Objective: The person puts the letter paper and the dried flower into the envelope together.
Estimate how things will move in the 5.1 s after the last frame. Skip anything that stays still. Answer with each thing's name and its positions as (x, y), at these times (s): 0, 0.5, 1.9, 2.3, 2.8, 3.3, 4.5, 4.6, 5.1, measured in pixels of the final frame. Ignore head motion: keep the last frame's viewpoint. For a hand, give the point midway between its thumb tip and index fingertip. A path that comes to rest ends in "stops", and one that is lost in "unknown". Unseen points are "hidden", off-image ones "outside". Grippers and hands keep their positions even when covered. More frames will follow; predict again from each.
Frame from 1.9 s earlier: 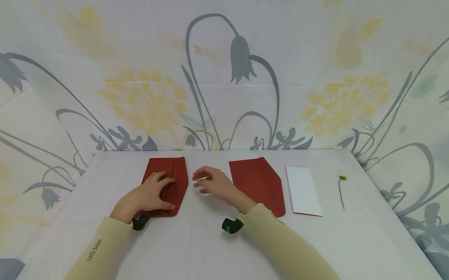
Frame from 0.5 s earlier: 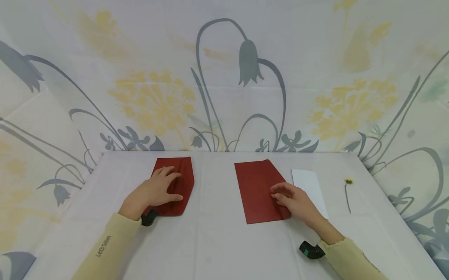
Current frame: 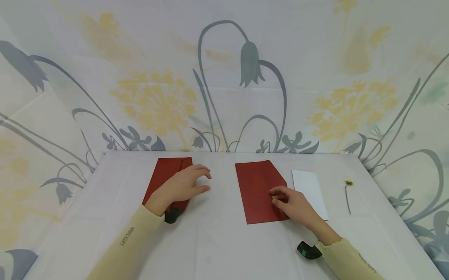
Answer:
left hand: (211, 184) (244, 188) (253, 190) (253, 190) (252, 188) (252, 192) (260, 189) (261, 190) (267, 195)

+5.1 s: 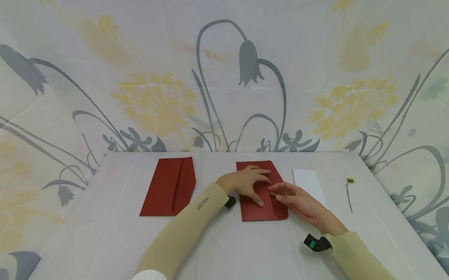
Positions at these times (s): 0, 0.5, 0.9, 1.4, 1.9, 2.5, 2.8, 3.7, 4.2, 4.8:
folded white letter paper: (311, 192) (311, 192) (311, 192) (311, 192) (310, 193) (310, 192) (312, 191) (300, 179) (287, 182) (282, 188)
right hand: (275, 191) (275, 191) (288, 185) (319, 184) (317, 187) (318, 188) (320, 186) (312, 172) (300, 177) (292, 182)

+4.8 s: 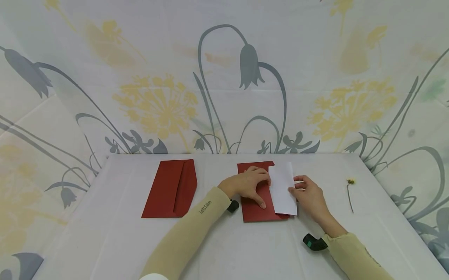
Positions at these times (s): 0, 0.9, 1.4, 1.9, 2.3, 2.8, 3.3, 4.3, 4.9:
folded white letter paper: (283, 189) (279, 192) (276, 191) (274, 191) (274, 191) (274, 191) (275, 191) hidden hidden
right hand: (293, 183) (285, 186) (278, 185) (275, 185) (276, 182) (277, 183) (277, 183) (274, 183) (303, 181)

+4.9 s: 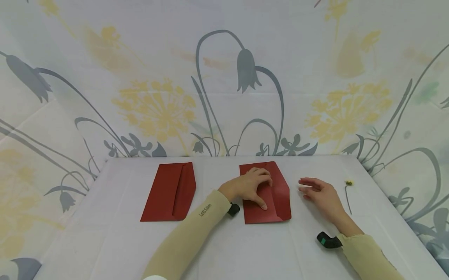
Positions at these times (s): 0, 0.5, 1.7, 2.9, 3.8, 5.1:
dried yellow flower: (347, 196) (347, 196) (346, 193) (345, 188) (334, 187) (291, 191)
right hand: (302, 183) (340, 182) (346, 193) (347, 190) (333, 186) (290, 191)

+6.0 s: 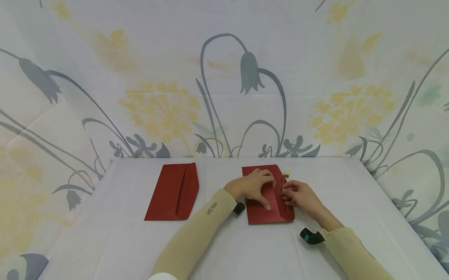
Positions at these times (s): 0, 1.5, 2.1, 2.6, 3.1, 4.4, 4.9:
dried yellow flower: (284, 191) (280, 185) (278, 187) (277, 184) (275, 184) hidden hidden
right hand: (284, 188) (281, 177) (277, 183) (279, 180) (276, 183) stops

